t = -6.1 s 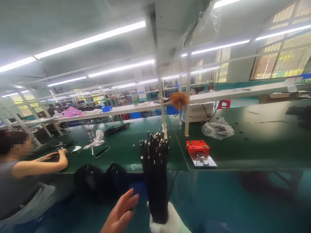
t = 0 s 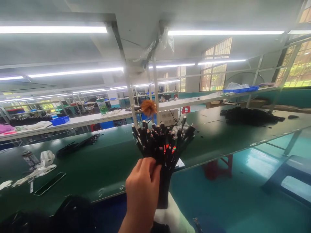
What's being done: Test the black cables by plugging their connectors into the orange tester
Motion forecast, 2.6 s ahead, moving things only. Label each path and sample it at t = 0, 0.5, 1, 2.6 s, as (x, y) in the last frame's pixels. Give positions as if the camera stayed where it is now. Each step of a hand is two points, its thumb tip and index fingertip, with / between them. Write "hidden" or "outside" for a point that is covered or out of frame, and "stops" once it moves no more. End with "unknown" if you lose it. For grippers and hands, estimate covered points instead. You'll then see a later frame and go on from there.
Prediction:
bundle of black cables: (163, 159) (160, 163) (164, 168) (166, 177)
left hand: (155, 165)/(157, 164) (160, 178)/(163, 183) (161, 173)/(163, 181) (164, 174)/(165, 185)

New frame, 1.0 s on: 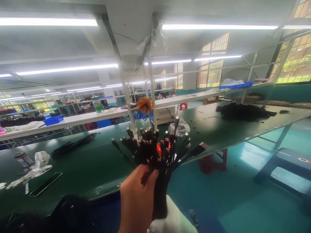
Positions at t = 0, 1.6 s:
bundle of black cables: (158, 165) (160, 174)
right hand: (146, 231)/(148, 220) outside/(151, 224)

